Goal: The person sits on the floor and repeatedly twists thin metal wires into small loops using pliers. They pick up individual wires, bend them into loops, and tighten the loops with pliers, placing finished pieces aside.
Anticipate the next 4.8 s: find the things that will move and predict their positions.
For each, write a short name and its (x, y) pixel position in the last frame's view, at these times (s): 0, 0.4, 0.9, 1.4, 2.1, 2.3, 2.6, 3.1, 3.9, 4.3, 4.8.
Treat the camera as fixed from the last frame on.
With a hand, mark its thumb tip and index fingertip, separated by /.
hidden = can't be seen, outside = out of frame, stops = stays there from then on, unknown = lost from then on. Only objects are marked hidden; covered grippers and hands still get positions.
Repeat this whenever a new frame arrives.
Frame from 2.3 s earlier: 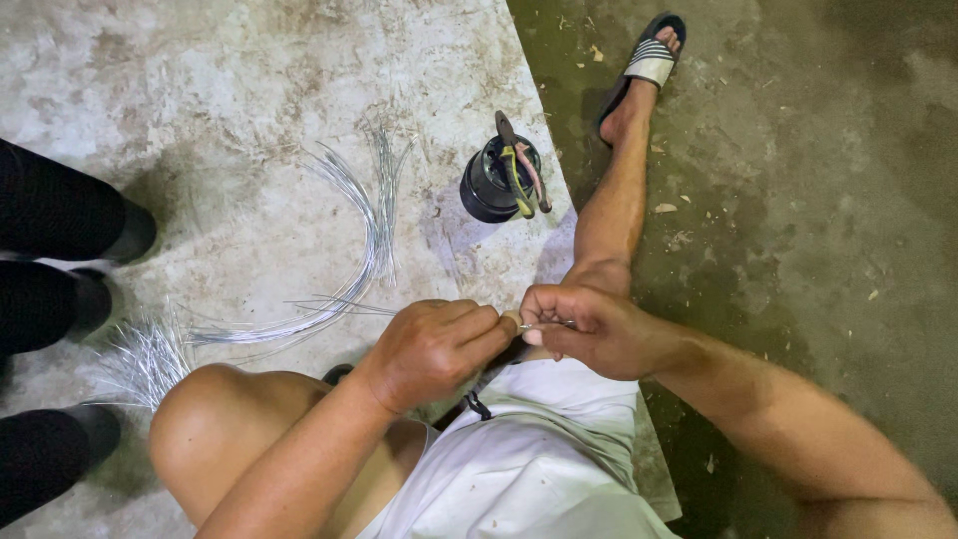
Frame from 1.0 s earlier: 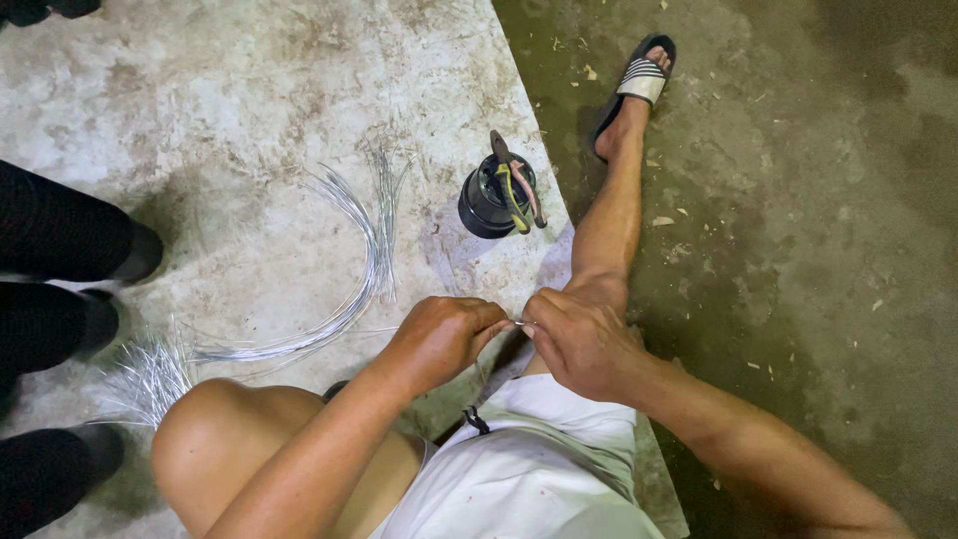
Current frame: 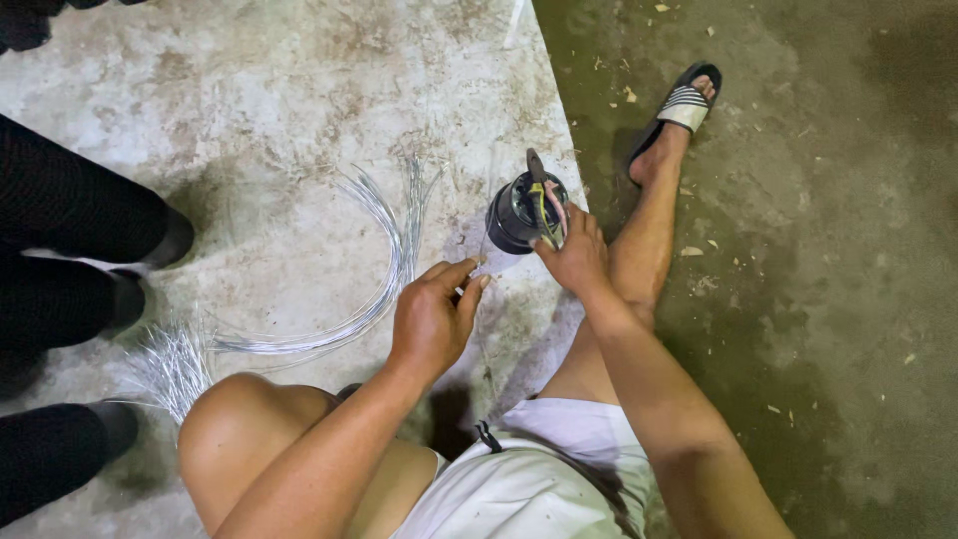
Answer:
pliers with yellow and pink handles: (545, 196) (545, 197) (522, 298) (512, 321) (504, 334) (505, 332) (500, 337) (502, 339) (509, 343) stops
thin silver wire with looped end: (484, 249) (541, 152) (530, 165) (542, 195) (545, 201) (545, 198) (543, 204) (545, 205) (552, 208) (556, 205) (559, 199)
left hand: (484, 281)/(478, 262) (464, 274)/(467, 255) (452, 276)/(452, 267) (454, 290)/(453, 281) (456, 295)/(457, 284) (456, 294)/(457, 287) (456, 293)/(456, 288) (459, 297)/(460, 289) (469, 293)/(468, 296) (474, 290)/(483, 300) (474, 292)/(486, 300)
right hand: (536, 242)/(569, 202) (552, 230)/(573, 212) (534, 340)/(525, 331) (536, 369)/(518, 351) (529, 375)/(514, 354) (529, 373)/(512, 354) (528, 375)/(513, 358) (527, 372)/(517, 360) (529, 375)/(518, 364) stops

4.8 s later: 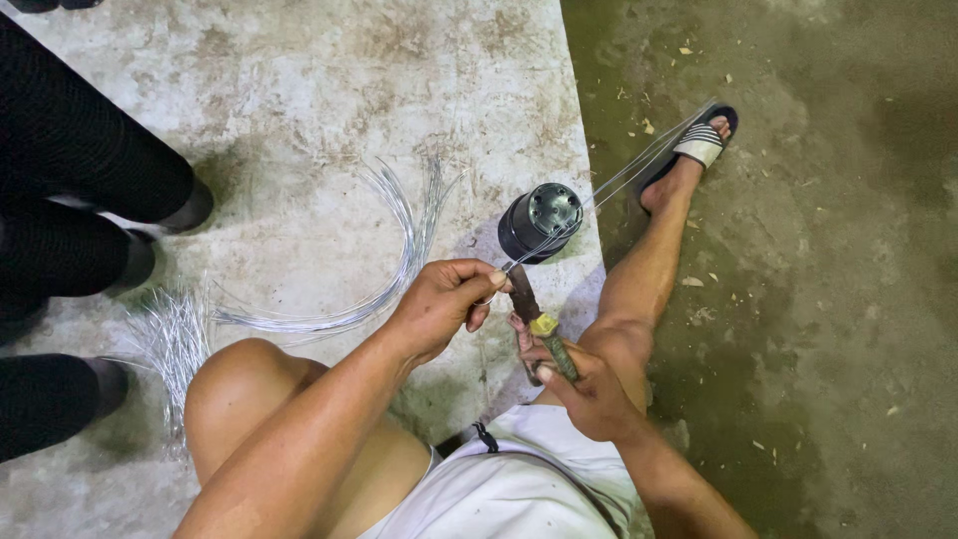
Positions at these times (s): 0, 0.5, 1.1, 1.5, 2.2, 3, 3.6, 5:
pliers with yellow and pink handles: (539, 325) (540, 326) (545, 328) (539, 319) (534, 321) (533, 323) (535, 323) (569, 209)
thin silver wire with looped end: (590, 202) (589, 203) (593, 198) (593, 205) (587, 213) (566, 222) (578, 215) (647, 205)
left hand: (498, 281)/(508, 291) (499, 281)/(506, 294) (503, 280)/(506, 291) (484, 292)/(496, 259) (488, 283)/(490, 271) (496, 278)/(497, 278) (494, 274)/(504, 285) (505, 261)/(509, 249)
right hand: (541, 374)/(524, 358) (540, 365)/(534, 352) (545, 365)/(541, 360) (540, 363)/(536, 357) (538, 369)/(528, 363) (534, 373)/(519, 362) (536, 365)/(529, 358) (552, 239)/(574, 224)

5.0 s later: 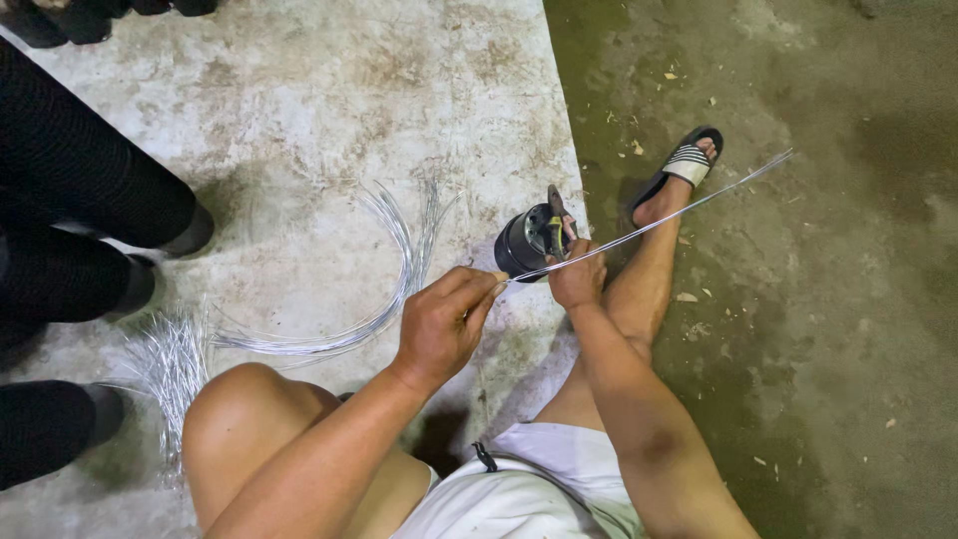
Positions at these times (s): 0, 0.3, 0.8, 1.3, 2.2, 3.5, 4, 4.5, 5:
thin silver wire with looped end: (636, 234) (597, 225) (584, 223) (469, 151) (193, 421) hidden hidden hidden hidden
left hand: (498, 290)/(501, 278) (501, 299)/(507, 289) (511, 327)/(509, 306) (463, 250)/(461, 231) (213, 425)/(175, 415) (334, 331)/(341, 327) (343, 328)/(348, 320) (346, 313)/(348, 311) (333, 279)/(336, 275)
right hand: (547, 258)/(568, 243) (532, 289)/(521, 265) (529, 314)/(519, 314) (501, 344)/(493, 325) (481, 417)/(481, 418) (490, 424)/(492, 418) (488, 423)/(490, 419) (486, 420)/(488, 415) (484, 412)/(487, 408)

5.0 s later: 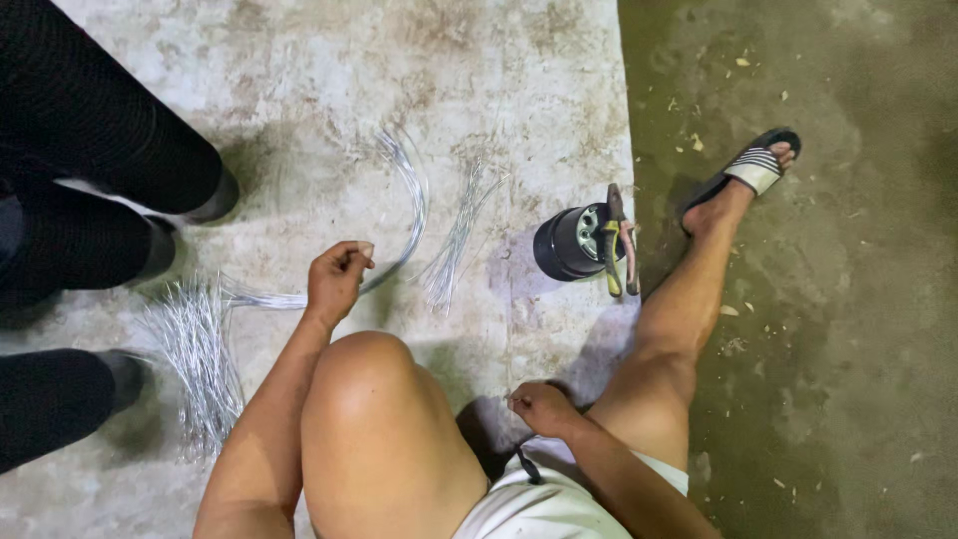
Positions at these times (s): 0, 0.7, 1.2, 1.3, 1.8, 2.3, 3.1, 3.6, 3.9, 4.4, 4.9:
thin silver wire: (374, 266) (569, 304) (786, 347) (776, 347) (568, 392) (566, 428) (515, 367) (594, 310) (594, 308) (522, 327) (516, 329)
left hand: (366, 248)/(369, 245) (521, 369)/(536, 361) (550, 342)/(584, 319) (554, 317)/(581, 285) (517, 221)/(530, 193) (555, 265)/(572, 255) (541, 258)/(545, 247) (584, 300)/(587, 283) (586, 302)/(589, 286) (535, 246)/(543, 234) (484, 231)/(500, 223)
right hand: (505, 402)/(507, 398) (647, 312)/(629, 284) (777, 351)/(794, 321) (771, 349)/(789, 318) (721, 340)/(734, 307) (611, 339)/(607, 306) (510, 410)/(487, 394) (612, 307)/(635, 275) (605, 305)/(620, 277) (523, 347)/(520, 321) (543, 358)/(547, 352)

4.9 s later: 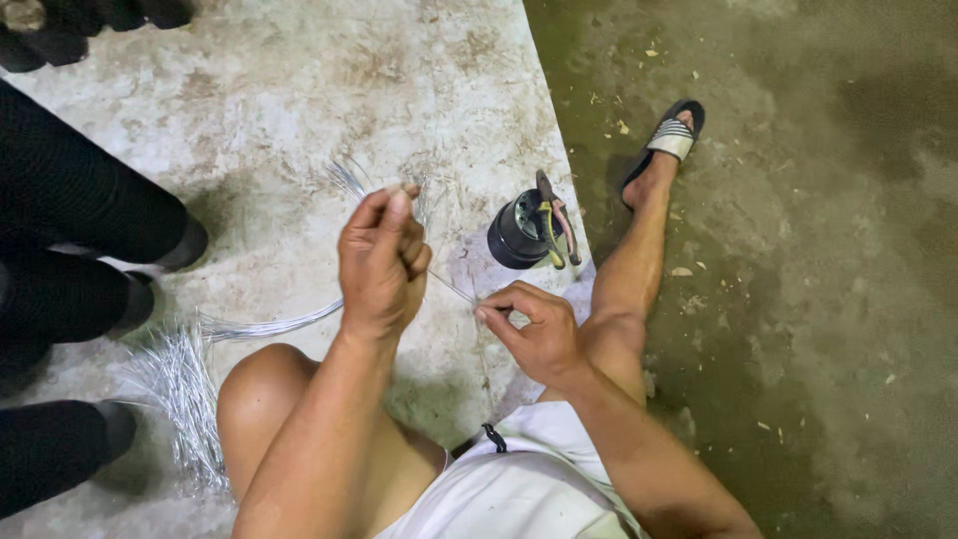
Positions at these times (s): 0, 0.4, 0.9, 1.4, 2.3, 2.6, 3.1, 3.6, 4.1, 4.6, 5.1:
thin silver wire: (449, 286) (462, 286) (468, 281) (478, 250) (470, 246) (471, 243) (533, 257) (498, 219) (502, 280) (536, 275) (506, 279)
left hand: (397, 201)/(410, 193) (326, 199)/(338, 192) (348, 210)/(355, 202) (527, 294)/(520, 276) (526, 301)/(524, 303) (528, 302)/(525, 306) (543, 316)/(531, 323) (547, 327)/(540, 337) (547, 344)/(544, 342) (553, 341)/(541, 365) (550, 335)/(544, 339)
right hand: (484, 313)/(486, 308) (551, 318)/(555, 311) (546, 319)/(548, 317) (547, 297)/(550, 296) (544, 312)/(537, 312) (541, 312)/(539, 317) (553, 328)/(555, 323) (575, 343)/(567, 327) (568, 346)/(560, 349) (570, 356)/(574, 354) (572, 353)/(566, 336)

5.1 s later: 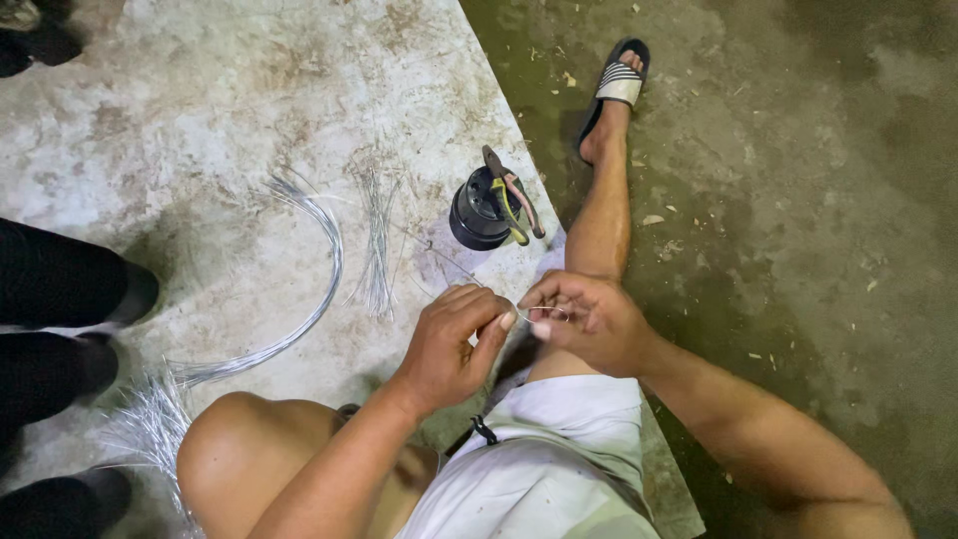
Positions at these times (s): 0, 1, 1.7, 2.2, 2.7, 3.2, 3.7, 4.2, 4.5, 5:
thin silver wire: (454, 265) (503, 273) (526, 305) (630, 293) (656, 217) (468, 259) (440, 242) (320, 199) (326, 203) (323, 210)
left hand: (508, 318)/(503, 323) (508, 319)/(503, 304) (509, 319)/(513, 305) (530, 332)/(527, 338) (491, 299)/(471, 246) (459, 267)/(459, 250) (430, 250)/(435, 242) (327, 210)/(341, 186) (329, 215)/(343, 191) (325, 216)/(338, 195)
right hand: (537, 331)/(529, 313) (533, 316)/(536, 308) (554, 287)/(568, 308) (744, 220)/(748, 251) (773, 188)/(765, 218) (483, 256)/(481, 267) (459, 224)/(457, 234) (415, 297)/(415, 294) (399, 298)/(408, 300) (409, 301)/(419, 302)

